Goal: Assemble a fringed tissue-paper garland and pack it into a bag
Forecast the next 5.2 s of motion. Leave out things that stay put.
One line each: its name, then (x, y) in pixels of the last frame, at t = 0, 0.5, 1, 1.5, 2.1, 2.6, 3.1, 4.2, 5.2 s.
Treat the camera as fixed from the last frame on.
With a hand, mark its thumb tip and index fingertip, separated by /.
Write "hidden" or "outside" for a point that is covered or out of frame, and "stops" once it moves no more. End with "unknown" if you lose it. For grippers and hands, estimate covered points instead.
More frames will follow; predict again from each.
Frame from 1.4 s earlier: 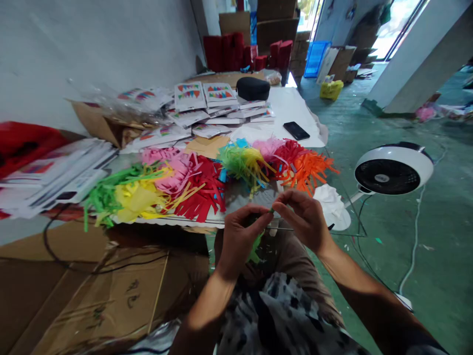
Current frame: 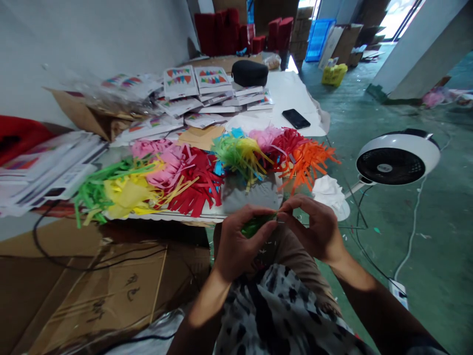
green tissue-paper tassel: (256, 226) (257, 220) (266, 224) (228, 167) (233, 152) (215, 169) hidden hidden hidden
bundle of white strings: (154, 332) (154, 332) (154, 332) (154, 332) (154, 332) (154, 332) outside outside outside
left hand: (275, 222)/(275, 217) (273, 218)/(271, 217) (277, 224)/(276, 235) (218, 175)/(227, 167) (225, 170)/(226, 159) (113, 182)/(117, 177) outside outside outside
right hand: (281, 213)/(283, 216) (282, 212)/(282, 208) (293, 209)/(296, 215) (302, 205)/(297, 194) (298, 232)/(289, 231) (249, 270)/(245, 269) (135, 333)/(120, 334) unknown

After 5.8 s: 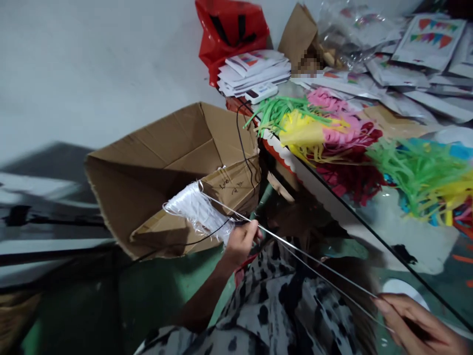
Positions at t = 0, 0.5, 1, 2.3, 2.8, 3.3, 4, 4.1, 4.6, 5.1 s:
white garland string: (296, 248) (290, 282) outside outside outside outside outside outside outside outside
left hand: (250, 216)/(260, 232) (200, 199)/(210, 205) outside outside outside outside outside outside outside outside

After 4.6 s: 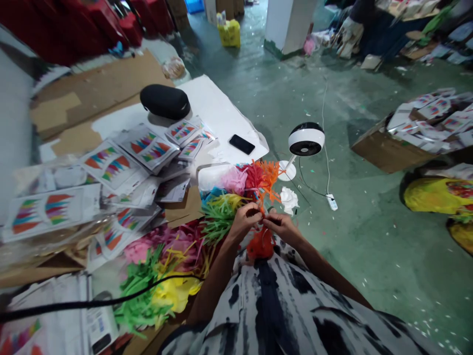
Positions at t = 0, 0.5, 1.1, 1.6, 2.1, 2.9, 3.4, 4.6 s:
white garland string: (266, 219) (265, 212) (269, 211) (264, 206) (275, 203) stops
orange tissue-paper tassel: (260, 242) (264, 234) (262, 234) (256, 225) (261, 231) (263, 230) (264, 228) (264, 213)
left hand: (263, 216)/(262, 215) (261, 212)/(262, 211) (267, 212)/(267, 210) (255, 201)/(256, 203) (265, 203)/(265, 206) (272, 207)/(267, 206) (267, 204)/(266, 204) (276, 210)/(269, 209)
right hand: (262, 222)/(261, 227) (262, 217)/(260, 220) (265, 214)/(268, 223) (272, 207)/(270, 208) (274, 207)/(276, 200) (274, 208)/(274, 212) (278, 207)/(276, 211) (274, 208)/(274, 206)

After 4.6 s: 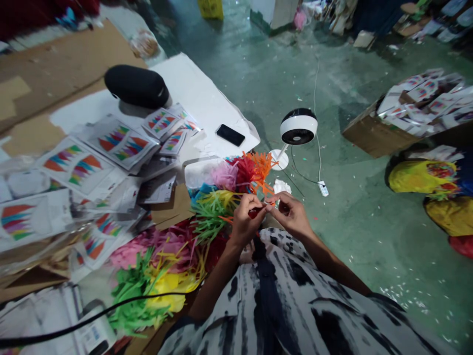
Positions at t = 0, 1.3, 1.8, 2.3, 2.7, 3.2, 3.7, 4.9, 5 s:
white garland string: (271, 202) (271, 196) (271, 192) (260, 181) (256, 187) (258, 188) (256, 186) hidden hidden
orange tissue-paper tassel: (257, 212) (256, 216) (255, 211) (254, 205) (251, 208) (253, 208) (253, 207) (242, 230) (242, 230)
red tissue-paper tassel: hidden (247, 171) (248, 175) (249, 186) (248, 191) (250, 194) (249, 196) (256, 213) (257, 212)
left hand: (269, 208)/(262, 207) (255, 183)/(254, 179) (248, 170)/(251, 169) (254, 180)/(255, 181) (253, 175)/(252, 174) (254, 179)/(254, 179) (253, 179)/(253, 182) (253, 180)/(256, 181) (253, 179)/(256, 180)
right hand: (267, 206)/(267, 203) (271, 194)/(272, 199) (270, 190)/(269, 194) (261, 181)/(260, 184) (255, 188)/(256, 192) (256, 190)/(257, 194) (258, 187)/(257, 191) (263, 189)/(261, 191) (263, 189)/(262, 191)

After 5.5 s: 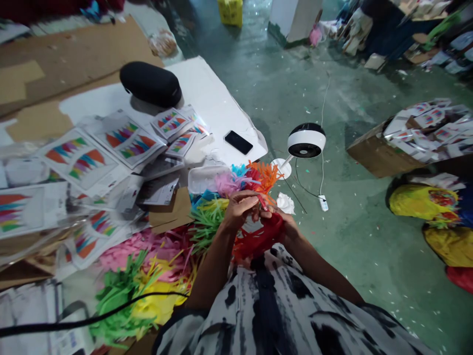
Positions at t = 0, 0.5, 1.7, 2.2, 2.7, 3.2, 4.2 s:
white garland string: hidden hidden (266, 206) (265, 200) (269, 201) (272, 202) (276, 204)
orange tissue-paper tassel: (244, 252) (243, 250) (252, 233) (269, 235) (286, 236) stops
red tissue-paper tassel: (262, 233) (261, 230) (261, 222) (260, 215) (264, 209) stops
left hand: (258, 199)/(262, 198) (258, 199)/(259, 198) (264, 201)/(265, 202) (262, 197)/(259, 199) (267, 202)/(265, 202) (269, 203)/(269, 202) (273, 213)/(272, 206)
right hand: (269, 208)/(269, 212) (270, 209)/(269, 209) (266, 207)/(262, 209) (268, 200)/(267, 203) (270, 199)/(270, 203) (273, 202)/(273, 206) (279, 199)/(279, 204)

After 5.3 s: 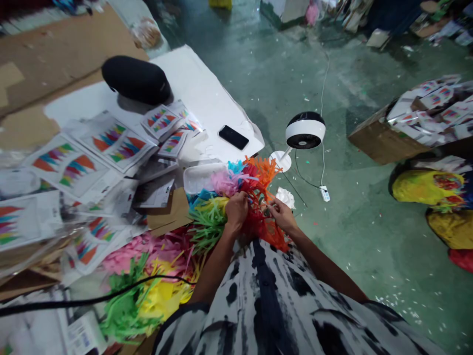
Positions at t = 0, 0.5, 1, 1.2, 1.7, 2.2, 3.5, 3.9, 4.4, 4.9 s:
white garland string: (267, 206) (265, 207) (265, 207) (264, 207) (264, 204) (257, 204) (257, 197) (258, 199) (256, 196) (259, 195)
orange tissue-paper tassel: (274, 235) (274, 234) (275, 234) (273, 233) (272, 232) (258, 224) (255, 225) (252, 230) (255, 227) (258, 223)
blue tissue-paper tassel: (236, 167) (236, 167) (236, 167) (236, 167) (246, 185) (251, 205) (253, 203) (254, 208) (251, 204) (254, 207)
left hand: (246, 198)/(248, 197) (241, 196)/(247, 191) (219, 191)/(217, 179) (242, 201)/(249, 198) (242, 182)/(241, 177) (255, 193)/(257, 190) unknown
right hand: (266, 205)/(269, 209) (268, 208)/(269, 211) (267, 208)/(269, 211) (266, 208)/(268, 211) (265, 205)/(266, 208) (256, 208)/(258, 212) (260, 202)/(261, 208) (260, 203)/(261, 206) (259, 204)/(260, 208) (262, 199)/(262, 203)

